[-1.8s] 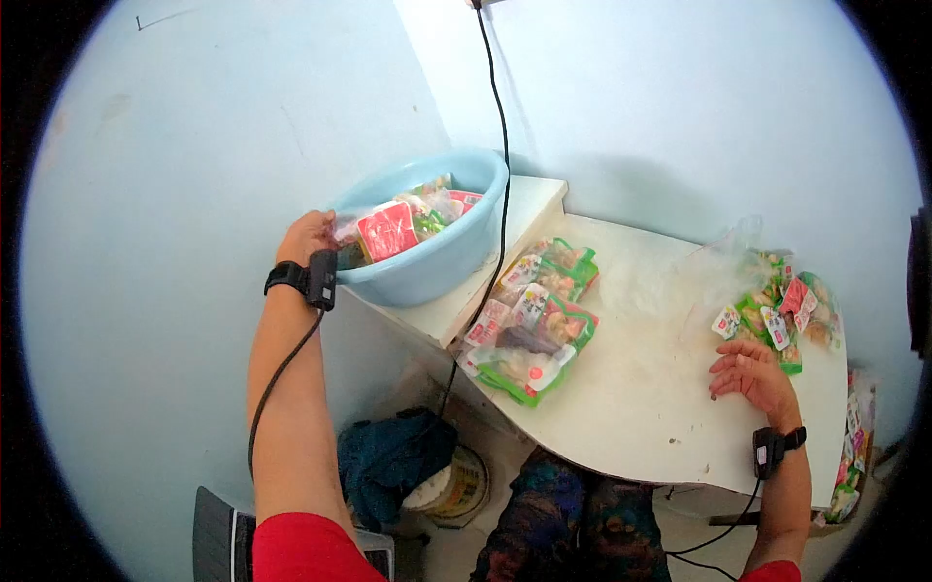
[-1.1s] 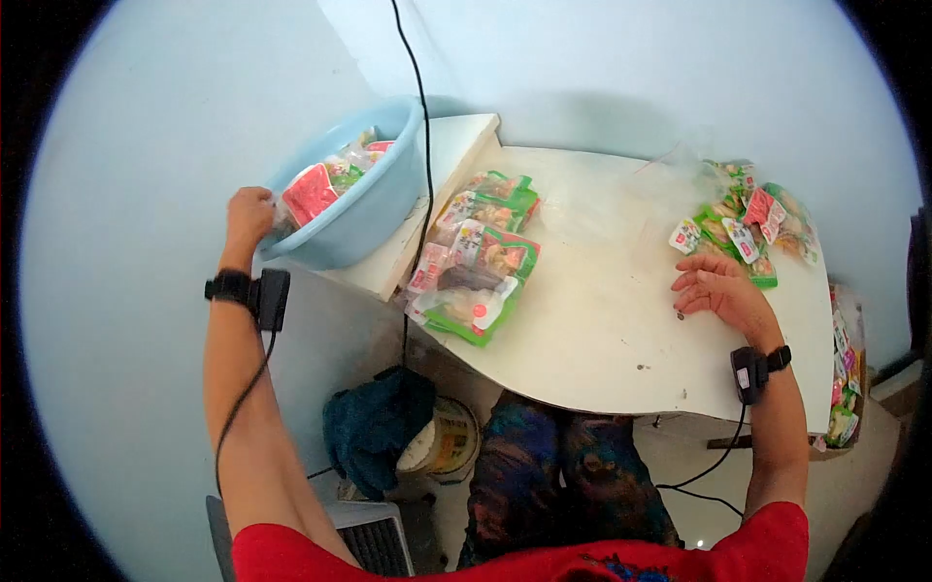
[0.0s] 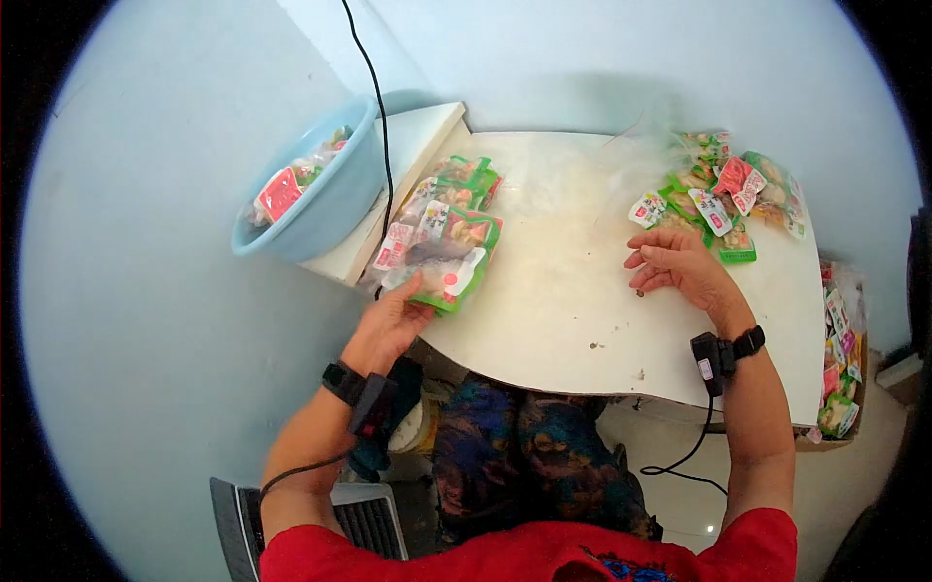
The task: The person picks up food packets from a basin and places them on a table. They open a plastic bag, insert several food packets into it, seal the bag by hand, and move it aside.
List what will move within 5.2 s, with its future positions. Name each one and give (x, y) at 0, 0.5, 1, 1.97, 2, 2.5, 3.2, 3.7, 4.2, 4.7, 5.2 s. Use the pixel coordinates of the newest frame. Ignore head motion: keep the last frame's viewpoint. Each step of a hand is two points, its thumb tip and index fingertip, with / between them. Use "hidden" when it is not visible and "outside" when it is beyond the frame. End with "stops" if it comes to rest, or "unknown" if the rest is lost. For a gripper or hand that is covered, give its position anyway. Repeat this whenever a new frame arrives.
clear bag of green, pink and dark snack packets: (438, 256) (447, 257) (451, 288) (302, 159) (301, 156) (292, 157) (280, 158) stops
clear bag of green and yellow snack packets: (459, 185) (459, 185) (459, 185) (459, 185) (459, 185) (459, 185) (459, 191) (479, 179) (275, 98) (329, 132) (329, 128)
left hand: (419, 271)/(423, 272) (439, 270)/(443, 265) (433, 306)/(423, 285) (284, 182)/(273, 171) (287, 184)/(276, 171) (300, 145)/(314, 140) (440, 193)/(439, 191) (449, 177)/(449, 172) (269, 113)/(275, 103) (323, 122)/(325, 130) (339, 120)/(324, 131)

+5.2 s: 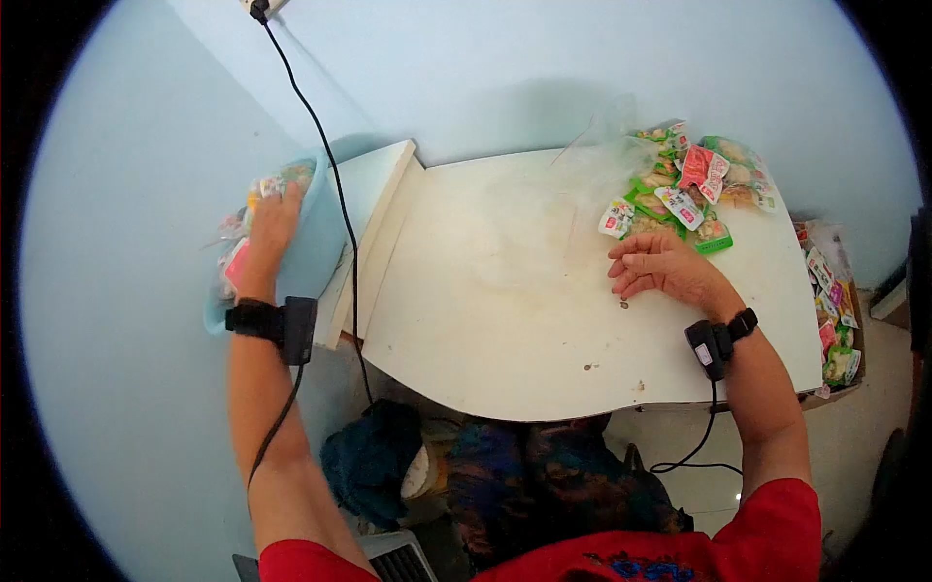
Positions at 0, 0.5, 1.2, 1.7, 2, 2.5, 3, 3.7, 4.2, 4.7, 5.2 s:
clear zip bag with red seal line: (521, 226) (521, 226) (512, 225) (529, 213) (513, 201) (531, 217) (539, 219) (531, 215) (541, 239) (417, 195) (508, 240)
left hand: (291, 180)/(278, 192) (495, 230)/(445, 208) (471, 195)/(476, 194) (515, 212)/(514, 182) (467, 193)/(489, 177) (446, 199)/(474, 198) (475, 202)/(492, 192) (422, 197)/(475, 194) (472, 202)/(488, 200) (401, 188)/(393, 176) (568, 252)/(556, 220)
right hand: (628, 257)/(616, 258) (626, 257)/(615, 255) (624, 255)/(610, 257) (586, 230)/(570, 239) (573, 233)/(570, 226) (629, 223)/(618, 212) (640, 226)/(620, 210) (633, 190)/(626, 193) (629, 196)/(621, 191) (625, 195)/(619, 196) (583, 240)/(578, 236)

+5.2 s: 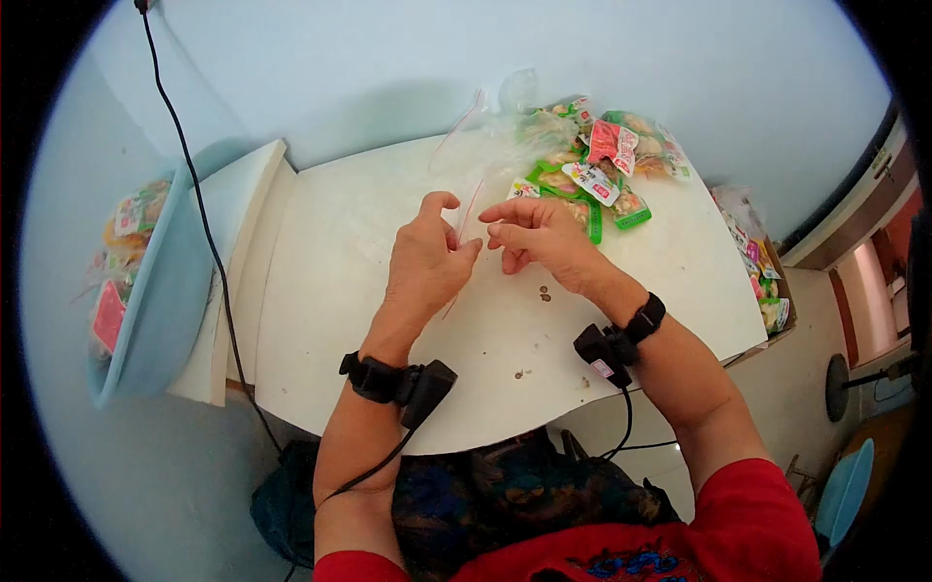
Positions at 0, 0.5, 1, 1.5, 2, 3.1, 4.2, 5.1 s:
clear zip bag with red seal line: (400, 240) (402, 253) (408, 254) (406, 260) (409, 242) (392, 248) (414, 246) (419, 249)
green-edged snack packet with white label: (561, 214) (561, 214) (561, 214) (561, 214) (561, 214) (612, 233) (409, 248) (386, 262)
left hand: (474, 245)/(455, 210) (459, 226)/(457, 206) (474, 219)/(463, 217) (483, 234)/(478, 214) (458, 257)/(477, 233) (454, 252)/(457, 214) (484, 277)/(498, 212) (475, 274)/(502, 211)
right hand: (493, 229)/(484, 226) (486, 239)/(476, 228) (487, 251)/(484, 239) (498, 250)/(477, 212) (502, 246)/(480, 232) (637, 229)/(633, 226) (462, 246)/(447, 241) (528, 247)/(522, 240)

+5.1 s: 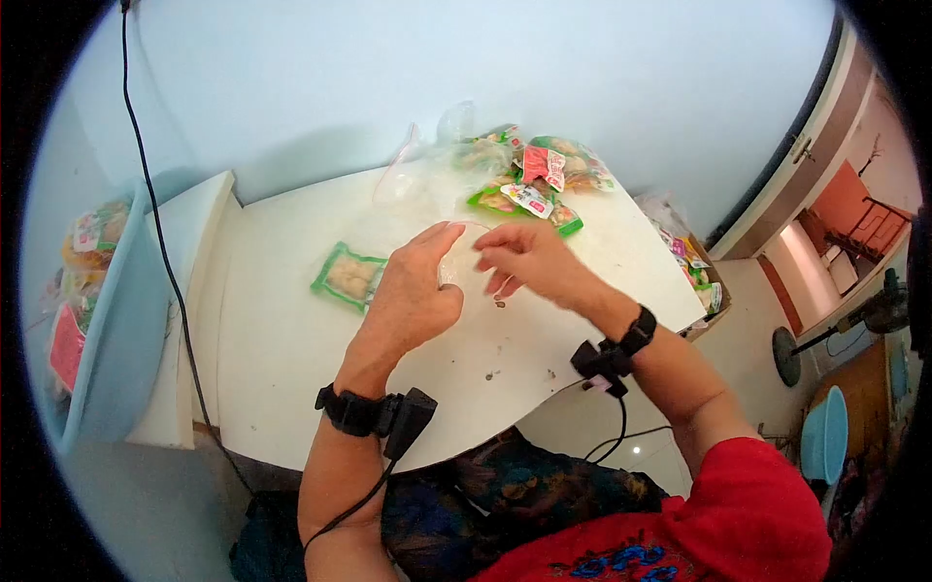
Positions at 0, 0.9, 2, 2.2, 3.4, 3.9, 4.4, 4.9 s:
green-edged snack packet with white label: hidden (530, 268) (490, 269) (479, 261) (380, 238) stops
red and white snack packet: (543, 167) (543, 167) (543, 167) (543, 167) (543, 167) (529, 192) (556, 209) (508, 274)
right hand: (484, 256)/(475, 252) (580, 278)/(563, 263) (505, 265)/(485, 248) (486, 257)/(468, 244) (454, 261)/(442, 255) (537, 178)/(559, 164) (582, 194)/(574, 188) (545, 265)/(523, 245)

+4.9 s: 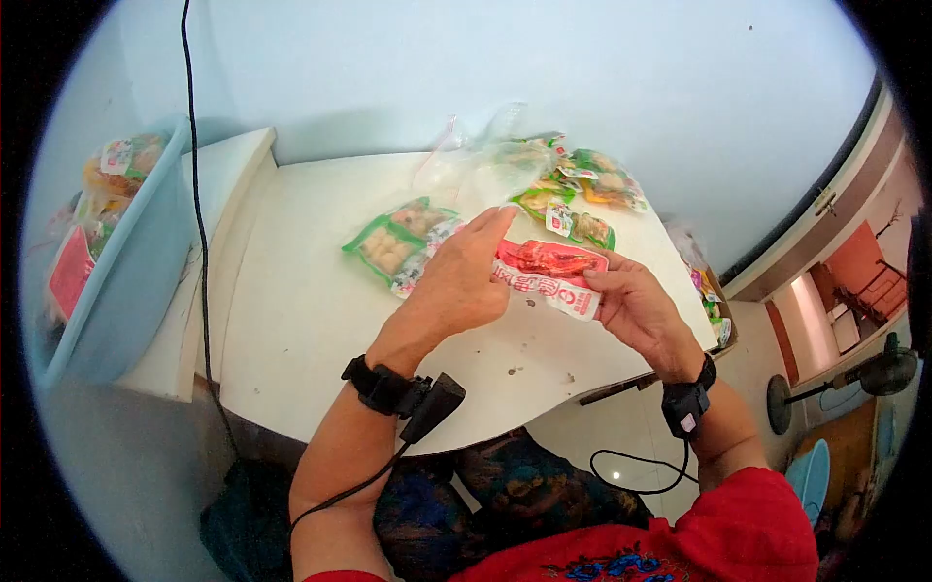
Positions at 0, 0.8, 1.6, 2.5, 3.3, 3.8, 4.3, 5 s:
green-edged snack packet with white label: (387, 252) (375, 261) (375, 258) (371, 261) stops
red and white snack packet: (550, 274) (396, 245) stops
lime-edged packet of pale strips: (542, 199) (542, 199) (542, 199) (551, 270) (578, 278) (558, 281) (513, 263) (437, 219)
left hand: (491, 276)/(509, 212) (510, 253)/(509, 214) (492, 258)/(508, 211) (479, 254)/(500, 206) (484, 267)/(515, 213) (488, 275)/(518, 213) stops
right hand: (587, 270)/(566, 248) (465, 290)/(447, 265) (540, 239)/(540, 248) (598, 273)/(584, 265) (612, 294)/(606, 267) (590, 283)/(580, 268) (540, 251)/(523, 248) (480, 238)/(469, 232)

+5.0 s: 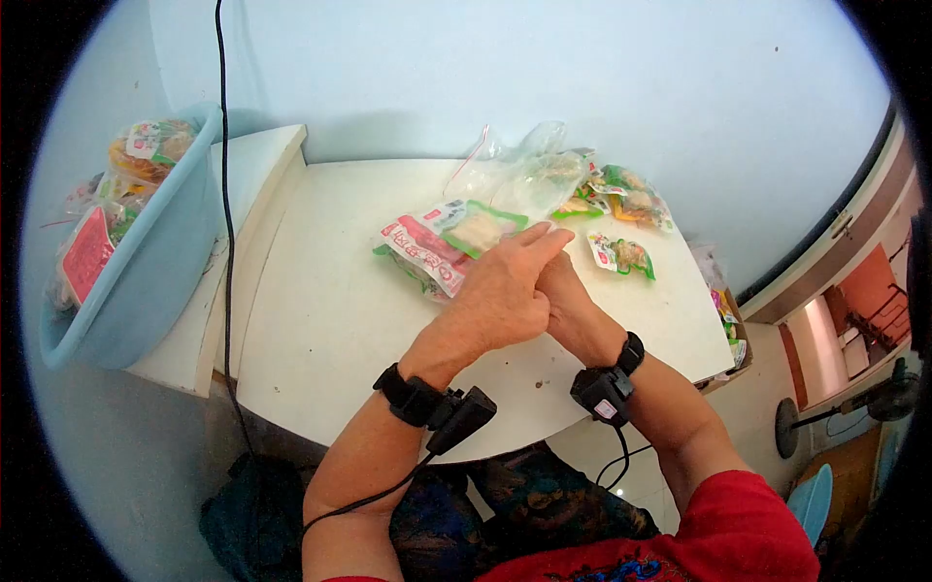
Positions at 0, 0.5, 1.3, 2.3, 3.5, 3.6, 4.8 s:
clear zip bag with red seal line: (459, 250) (461, 253) (505, 252) (552, 226) (580, 187) (574, 186) (572, 199)
green-edged snack packet with white label: (405, 266) (412, 270) hidden hidden (558, 210) (551, 211) (558, 250)
red and white snack packet: (428, 250) (426, 248) (481, 254) (544, 240) (560, 177) (554, 177) (556, 217)
lime-edged packet of pale strips: (476, 228) (475, 228) (523, 229) (573, 222) (613, 186) (608, 186) (608, 202)
left hand: (526, 285)/(565, 232) (536, 286)/(573, 230) (535, 319)/(551, 258) (528, 185)/(504, 182) (514, 134)/(514, 104) (503, 124)/(505, 114) (495, 131)/(481, 131)
right hand: (516, 250)/(506, 244) (544, 253)/(551, 258) (583, 235)/(568, 226) (594, 208)/(592, 203) (633, 146)/(629, 154) (631, 145)/(627, 151) (628, 137)/(623, 147)

